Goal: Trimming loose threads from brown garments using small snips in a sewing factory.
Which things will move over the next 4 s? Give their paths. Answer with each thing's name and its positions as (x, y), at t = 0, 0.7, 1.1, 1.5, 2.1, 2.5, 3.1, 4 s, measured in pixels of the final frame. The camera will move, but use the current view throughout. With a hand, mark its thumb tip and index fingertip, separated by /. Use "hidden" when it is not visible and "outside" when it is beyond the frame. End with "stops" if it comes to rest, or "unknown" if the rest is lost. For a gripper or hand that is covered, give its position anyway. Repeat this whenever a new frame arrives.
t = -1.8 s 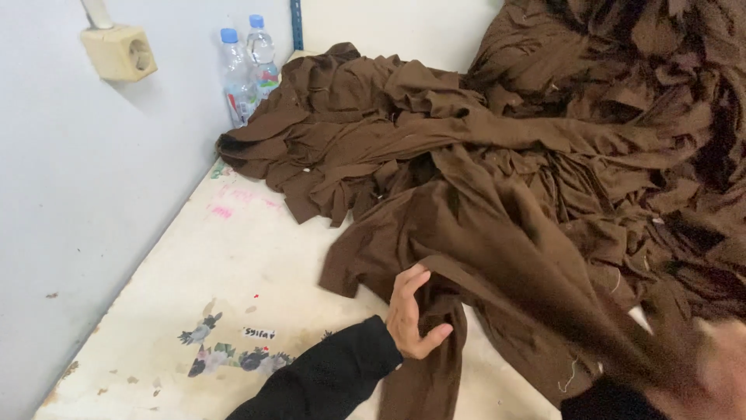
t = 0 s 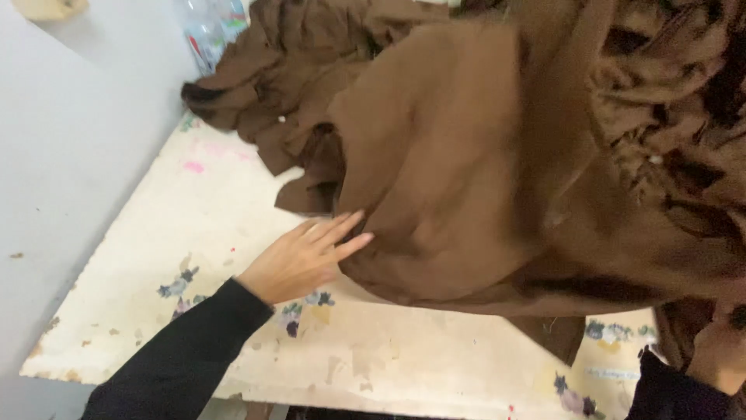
brown button shirt: (478, 187) (453, 230) (453, 261) (458, 204) (393, 237) (402, 217) (411, 220) (417, 208)
small teal and black thread snips: hidden (547, 357) (592, 305) (684, 196) (487, 365) (522, 250) (498, 241) (507, 274)
left hand: (340, 271)/(370, 234) (383, 235)/(372, 220) (339, 240)/(326, 266) (331, 150)/(307, 106) (376, 334)/(373, 279) (409, 252)/(409, 236) (418, 278)/(429, 268) (427, 263)/(435, 258)
right hand: (716, 323)/(725, 302) (528, 354)/(535, 324) unknown

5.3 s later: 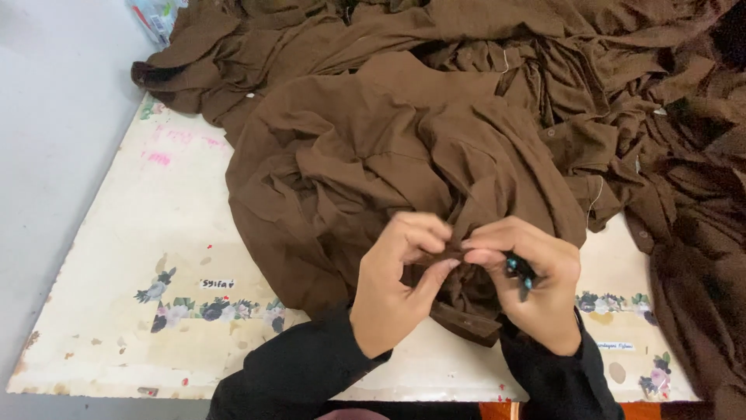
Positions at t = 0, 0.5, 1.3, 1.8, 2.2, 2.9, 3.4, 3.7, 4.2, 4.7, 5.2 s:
brown button shirt: (402, 192) (396, 186) (406, 188) (412, 187) (410, 188) (401, 192) (408, 197) (408, 196) (416, 196) (420, 192) (421, 190)
small teal and black thread snips: (519, 271) (565, 258) (495, 258) (492, 275) (479, 275) (533, 225) (530, 238) (528, 263) (631, 242) (505, 237) (497, 229)
left hand: (452, 258)/(449, 243) (453, 262)/(458, 268) (456, 268)/(456, 264) (440, 277)/(437, 287) (444, 275)/(430, 298) (453, 257)/(453, 249) (446, 228)/(448, 219) (445, 230)/(448, 223) (432, 221)/(428, 221) (429, 224)/(412, 246) (442, 235)/(424, 252)
right hand: (472, 246)/(466, 254) (526, 255)/(516, 241) (491, 259)/(497, 247) (481, 282)/(479, 252) (478, 276)/(479, 260) (490, 212)/(495, 228) (503, 191)/(518, 185) (474, 227)/(490, 207) (581, 219)/(557, 241) (479, 235)/(477, 219) (477, 220)/(486, 215)

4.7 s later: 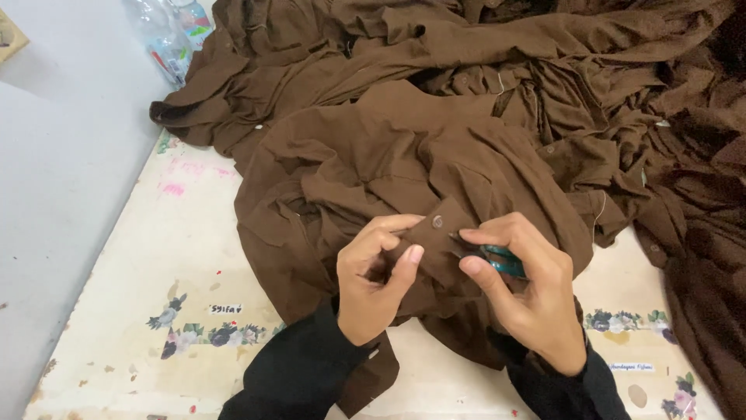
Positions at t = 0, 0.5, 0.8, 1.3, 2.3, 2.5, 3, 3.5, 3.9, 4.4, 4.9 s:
small teal and black thread snips: (492, 257) (485, 249) (482, 281) (584, 272) (511, 266) (482, 265) (475, 264) (511, 235) (512, 241) (488, 242) (522, 235)
left hand: (417, 246)/(403, 268) (432, 257)/(415, 274) (421, 245)/(416, 267) (417, 232)/(413, 254) (414, 236)/(420, 246) (431, 253)/(431, 253) (430, 261)/(432, 244) (434, 248)/(429, 253) (411, 228)/(430, 266) (402, 225)/(383, 185) (426, 251)/(402, 211)
right hand: (466, 256)/(465, 240) (465, 241)/(473, 236) (445, 267)/(461, 241) (540, 256)/(520, 283) (468, 241)/(465, 225) (450, 276)/(470, 221) (456, 263)/(459, 252) (468, 237)/(476, 218) (474, 221)/(476, 228) (430, 244)/(445, 206) (484, 199)/(481, 199)

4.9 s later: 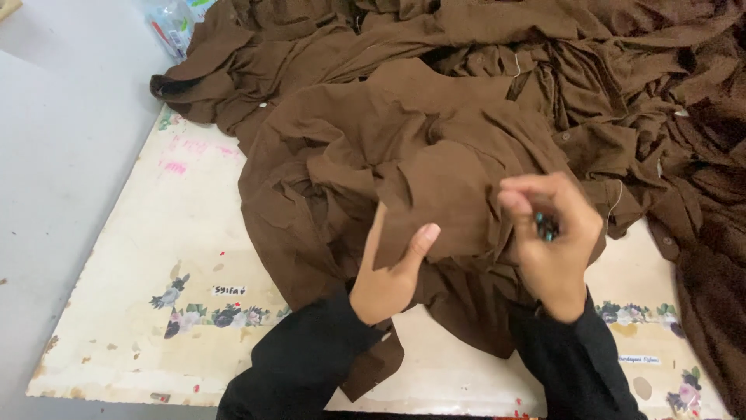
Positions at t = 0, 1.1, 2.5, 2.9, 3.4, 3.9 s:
brown button shirt: (417, 204) (415, 200) (409, 207) (410, 196) (411, 171) (407, 154)
small teal and black thread snips: (544, 226) (498, 244) hidden (503, 247) (493, 240) (490, 232)
left hand: (439, 240)/(415, 198) (419, 238)/(402, 213) (416, 296)/(411, 242) (427, 271)/(419, 222) (418, 228)/(425, 216) (410, 233)/(415, 204)
right hand: (505, 187)/(502, 187) (472, 237)/(476, 241) (474, 247)/(472, 243) (470, 261)/(468, 245) (462, 249)/(466, 238) (457, 245)/(468, 233)

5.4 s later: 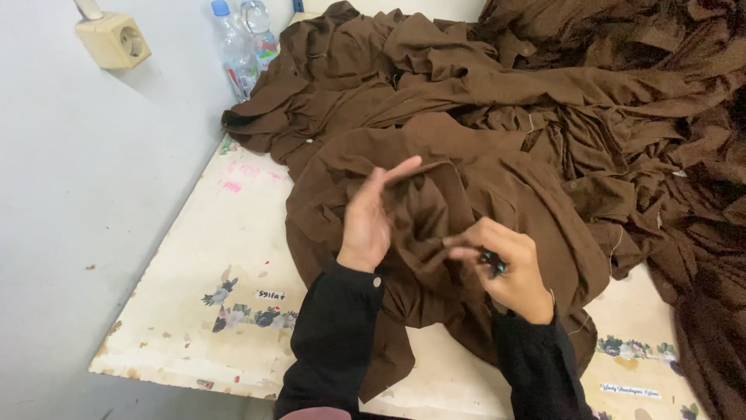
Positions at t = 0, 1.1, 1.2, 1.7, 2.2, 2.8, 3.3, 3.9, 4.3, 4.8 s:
brown button shirt: (437, 239) (446, 230) (446, 229) (445, 231) (442, 227) (444, 232) (447, 230) (454, 230) stops
small teal and black thread snips: (492, 261) (526, 245) (519, 253) (563, 221) (573, 223) (601, 225) (518, 223) (510, 234) (512, 231) (512, 239)
left hand: (385, 174)/(409, 157) (460, 214)/(462, 181) (471, 222)/(477, 192) (412, 213)/(401, 200) (440, 238)/(445, 214) (483, 256)/(473, 232) (456, 207)/(440, 192) (458, 215)/(471, 216) (465, 218)/(462, 215) (468, 225)/(468, 218)
right hand: (457, 245)/(454, 250) (506, 215)/(495, 194) (494, 218)/(479, 206) (540, 203)/(533, 199) (554, 188)/(566, 198) (563, 188)/(583, 202) (482, 214)/(497, 212) (474, 214)/(483, 214) (479, 215)/(479, 215) (477, 235)/(476, 233)

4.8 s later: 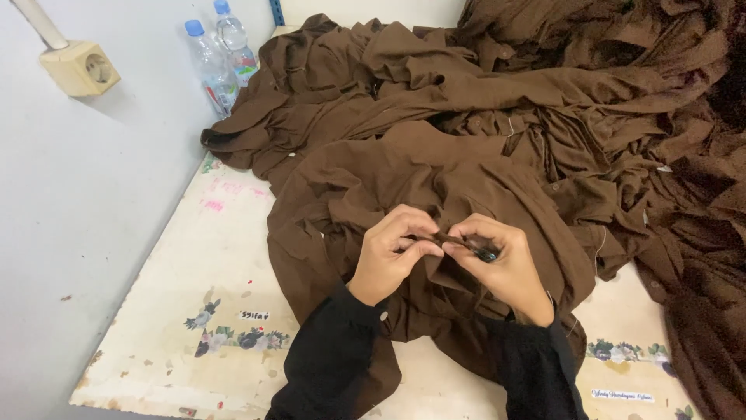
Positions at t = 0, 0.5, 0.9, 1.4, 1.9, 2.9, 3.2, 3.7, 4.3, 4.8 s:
brown button shirt: (425, 243) (427, 240) (423, 241) (424, 235) (428, 237) (429, 253) (430, 267) (433, 266) (430, 319) (393, 314)
small teal and black thread snips: (483, 251) (491, 256) (487, 263) (487, 251) (529, 256) (629, 225) (616, 240) (504, 275) (417, 351) outside
left hand: (439, 239)/(437, 232) (450, 252)/(450, 247) (442, 245)/(440, 243) (455, 240)/(449, 257) (446, 235)/(415, 246) (393, 347)/(371, 292) (372, 356)/(359, 323) (277, 356)/(301, 311) outside/(276, 419) outside/(285, 389)
right hand: (448, 248)/(447, 247) (449, 259)/(452, 255) (444, 252)/(444, 256) (462, 236)/(464, 236) (479, 245)/(476, 224) (606, 193)/(619, 244) (597, 199)/(596, 244) (471, 261)/(471, 234) (368, 361)/(371, 357) outside

